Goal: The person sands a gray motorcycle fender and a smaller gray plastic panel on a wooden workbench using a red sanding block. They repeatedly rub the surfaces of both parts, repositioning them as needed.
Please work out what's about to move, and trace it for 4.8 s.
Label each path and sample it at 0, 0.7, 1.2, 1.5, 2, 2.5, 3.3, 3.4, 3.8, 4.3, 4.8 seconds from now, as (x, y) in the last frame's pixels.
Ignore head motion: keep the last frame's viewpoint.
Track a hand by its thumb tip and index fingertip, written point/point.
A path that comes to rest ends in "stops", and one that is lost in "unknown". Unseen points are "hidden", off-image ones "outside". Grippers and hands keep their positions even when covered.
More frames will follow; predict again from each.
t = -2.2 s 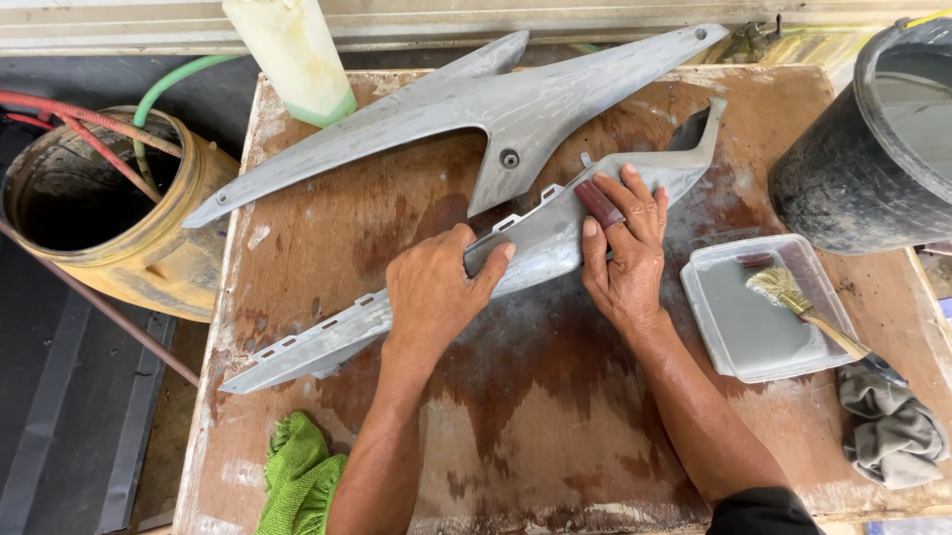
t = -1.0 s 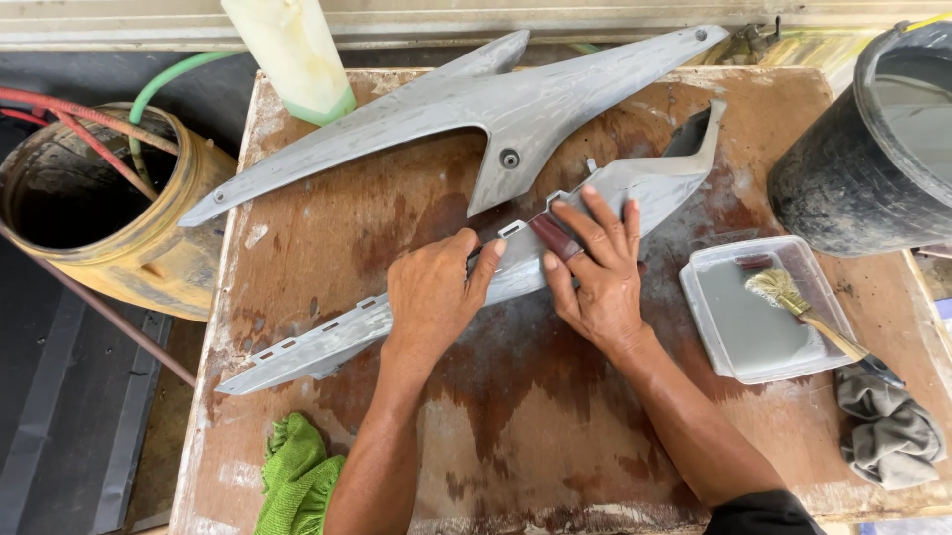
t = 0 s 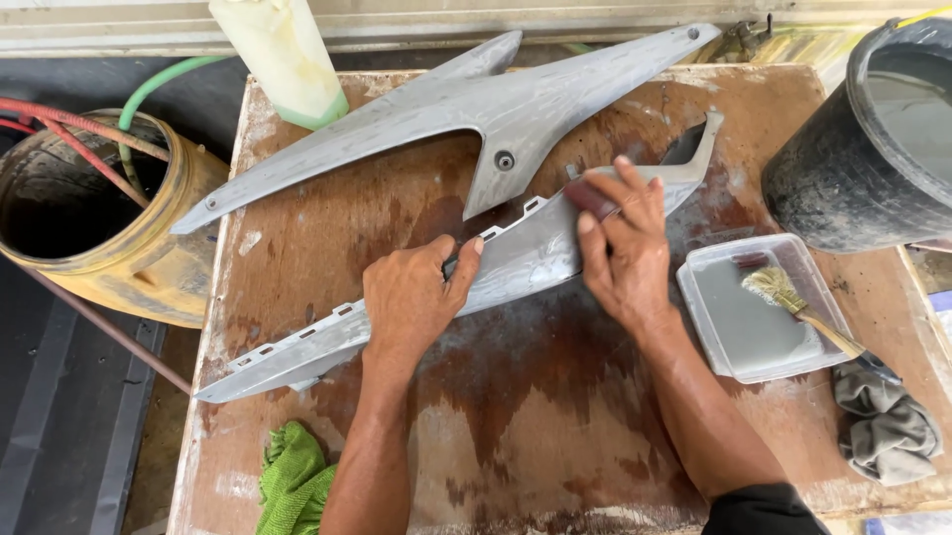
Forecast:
long gray plastic panel with slotted tabs: (488, 267) (486, 272) (487, 269) (487, 269) (485, 268) (484, 270) (493, 272) (493, 271) (495, 272) (492, 267) (461, 219)
red sanding block: (589, 199) (560, 213) (588, 191) (578, 199) (597, 191) (581, 207) (605, 190) (594, 199) (626, 177) (610, 186) (655, 172)
left hand: (471, 242)/(438, 286) (472, 241)/(436, 284) (474, 242)/(437, 285) (474, 242)/(437, 283) (472, 241)/(433, 284) (466, 239)/(433, 284) (481, 249)/(441, 286) (479, 247)/(442, 287) (481, 251)/(440, 293) (471, 238)/(436, 290) (433, 201)/(408, 246)
right hand: (585, 214)/(571, 200) (558, 228)/(549, 214) (586, 206)/(576, 196) (577, 210)/(570, 215) (592, 209)/(581, 188) (571, 221)/(560, 208) (596, 206)/(588, 188) (588, 217)/(578, 196) (619, 196)/(605, 173) (609, 204)/(594, 189) (647, 189)/(636, 162)

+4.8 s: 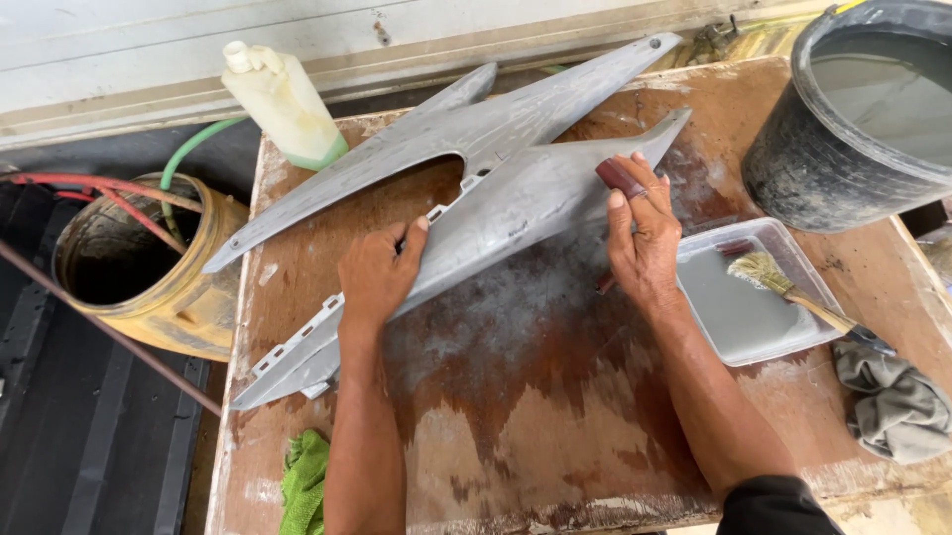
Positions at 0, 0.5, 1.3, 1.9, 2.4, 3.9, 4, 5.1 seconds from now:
long gray plastic panel with slotted tabs: (454, 238) (424, 205) (408, 206) (408, 206) (408, 206) (420, 239) (419, 244) (441, 243)
red sanding block: (619, 177) (603, 183) (583, 205) hidden hidden (454, 206) (442, 230) (500, 210)
left hand: (421, 223)/(405, 266) (404, 204)/(390, 209) (492, 224)/(485, 198) (694, 296)/(689, 298) (703, 294)/(698, 298) (425, 282)/(391, 233) (429, 288)/(396, 239) (438, 291)/(406, 246)
right hand: (613, 192)/(601, 169) (602, 197)/(590, 177) (581, 220)/(568, 216) (713, 312)/(725, 325) (718, 327)/(729, 338) (451, 226)/(442, 196) (445, 246)/(434, 217) (491, 226)/(488, 210)

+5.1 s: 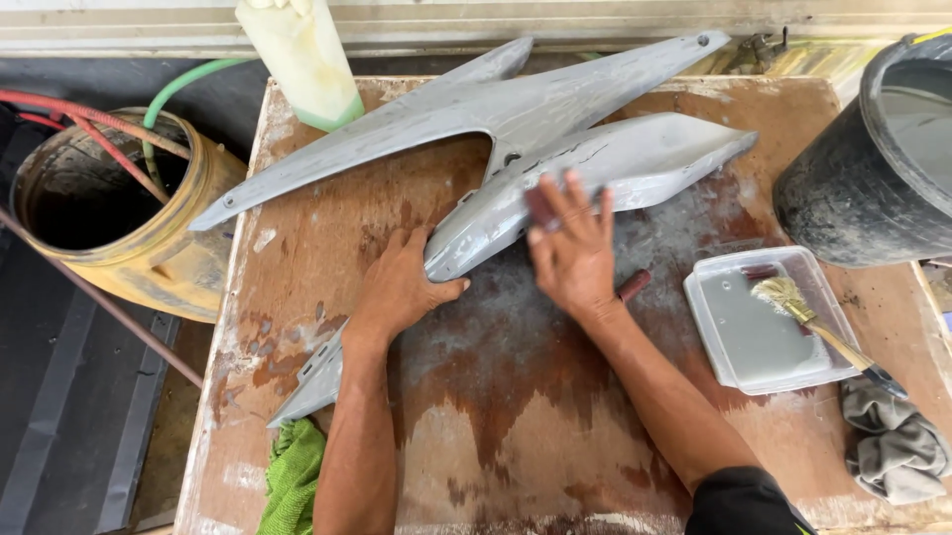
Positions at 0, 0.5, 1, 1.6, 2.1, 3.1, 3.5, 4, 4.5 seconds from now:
red sanding block: (540, 208) (550, 198) (556, 196) (563, 192) (562, 194) (573, 184) (559, 198) (569, 189) (592, 179)
right hand: (530, 224)/(526, 207) (539, 215)/(534, 183) (545, 216)/(541, 188) (559, 207)/(553, 178) (554, 212)/(547, 186) (566, 204)/(563, 177) (551, 214)/(548, 183) (561, 203)/(559, 171) (581, 197)/(580, 167)

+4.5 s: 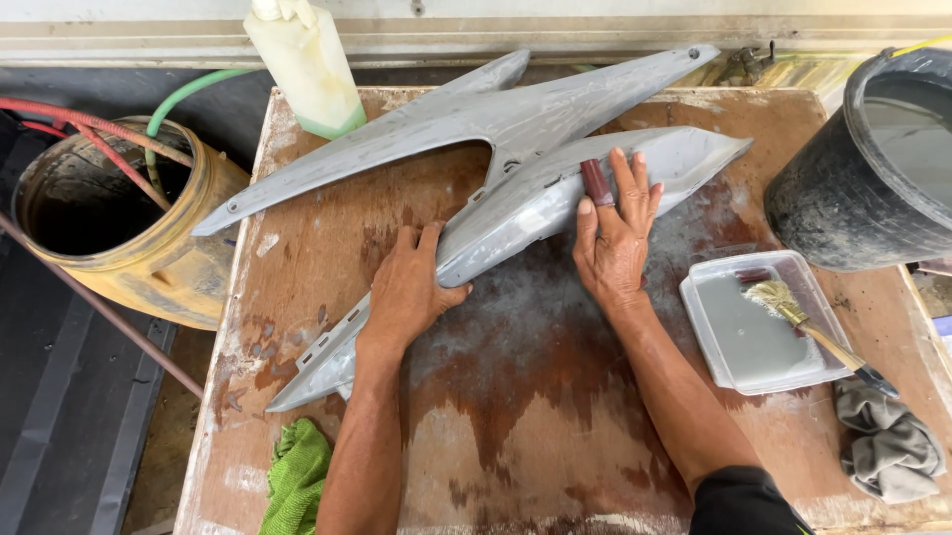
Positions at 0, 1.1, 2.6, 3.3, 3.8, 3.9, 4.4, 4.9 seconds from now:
long gray plastic panel with slotted tabs: (474, 241) (472, 240) (462, 240) (469, 228) (484, 222) (485, 223) (491, 219) (492, 231)
red sanding block: (595, 183) (551, 204) (552, 203) (611, 189) (614, 195) (613, 197) (618, 203) (562, 230)
left hand: (466, 290)/(438, 229) (460, 286)/(436, 225) (458, 299)/(429, 227) (461, 292)/(419, 216) (536, 235)/(465, 175) (548, 223)/(475, 174) (536, 230)/(480, 187) (534, 276)/(482, 189)
right hand: (584, 201)/(583, 171) (544, 217)/(539, 191) (544, 220)/(539, 192) (601, 207)/(600, 175) (602, 214)/(602, 181) (602, 216)/(600, 183) (608, 220)/(605, 188) (556, 246)/(547, 223)

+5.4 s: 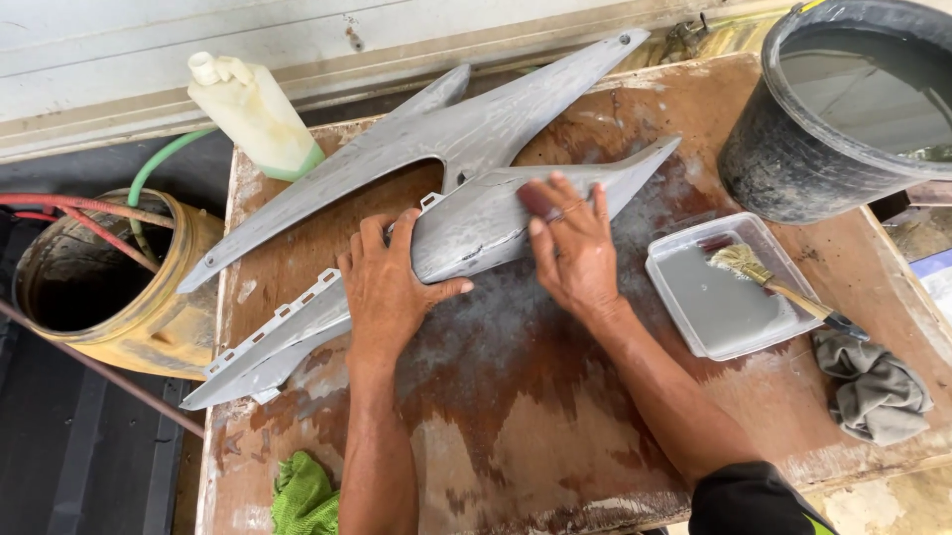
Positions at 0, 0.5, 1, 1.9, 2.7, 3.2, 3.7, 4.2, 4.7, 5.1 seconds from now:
long gray plastic panel with slotted tabs: (434, 248) (449, 241) (449, 236) (446, 235) (446, 233) (445, 232) (447, 233) (454, 241) stops
red sanding block: (538, 201) (543, 200) (598, 174) (564, 192) (596, 180) (583, 187) (610, 175) (600, 177) (555, 197) (528, 214)
left hand: (472, 294)/(417, 214) (487, 279)/(444, 194) (486, 274)/(436, 199) (484, 269)/(434, 198) (485, 267)/(435, 198) (485, 268)/(434, 196) (485, 268)/(435, 197) (488, 284)/(446, 202) stops
right hand: (535, 218)/(526, 196) (540, 218)/(532, 195) (592, 190)/(586, 168) (557, 207)/(547, 189) (592, 194)/(580, 175) (582, 202)/(570, 183) (606, 186)/(596, 169) (594, 191)/(587, 178) (548, 213)/(541, 193) (522, 231)/(509, 213)

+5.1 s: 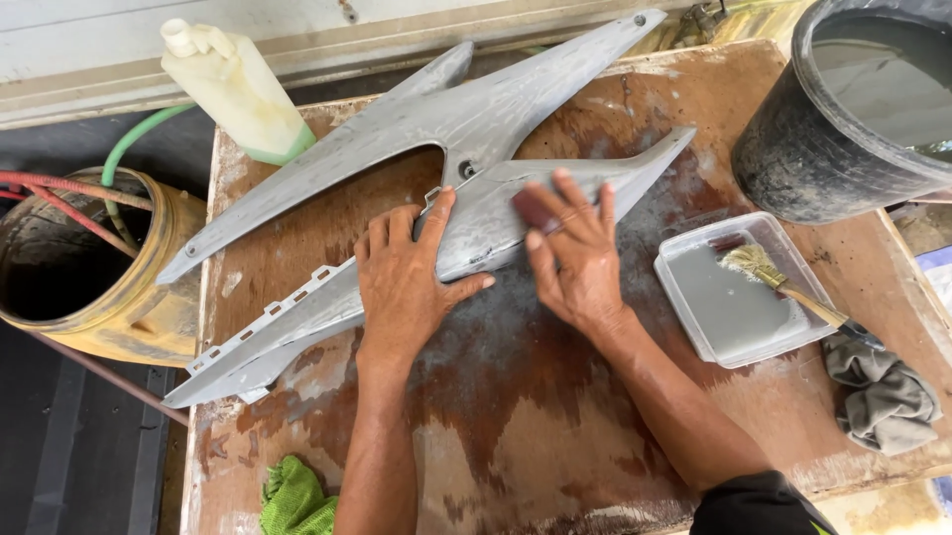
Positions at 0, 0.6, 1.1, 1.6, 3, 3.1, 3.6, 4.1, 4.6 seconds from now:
red sanding block: (535, 211) (517, 223) (518, 217) (505, 231) (526, 214) (540, 200) (595, 174) (585, 184) (582, 185)
right hand: (528, 230)/(514, 209) (513, 242)/(496, 216) (522, 235)/(502, 213) (504, 248)/(486, 224) (521, 236)/(508, 205) (536, 220)/(521, 195) (589, 199)/(581, 166) (579, 206)/(570, 175) (577, 205)/(566, 173)

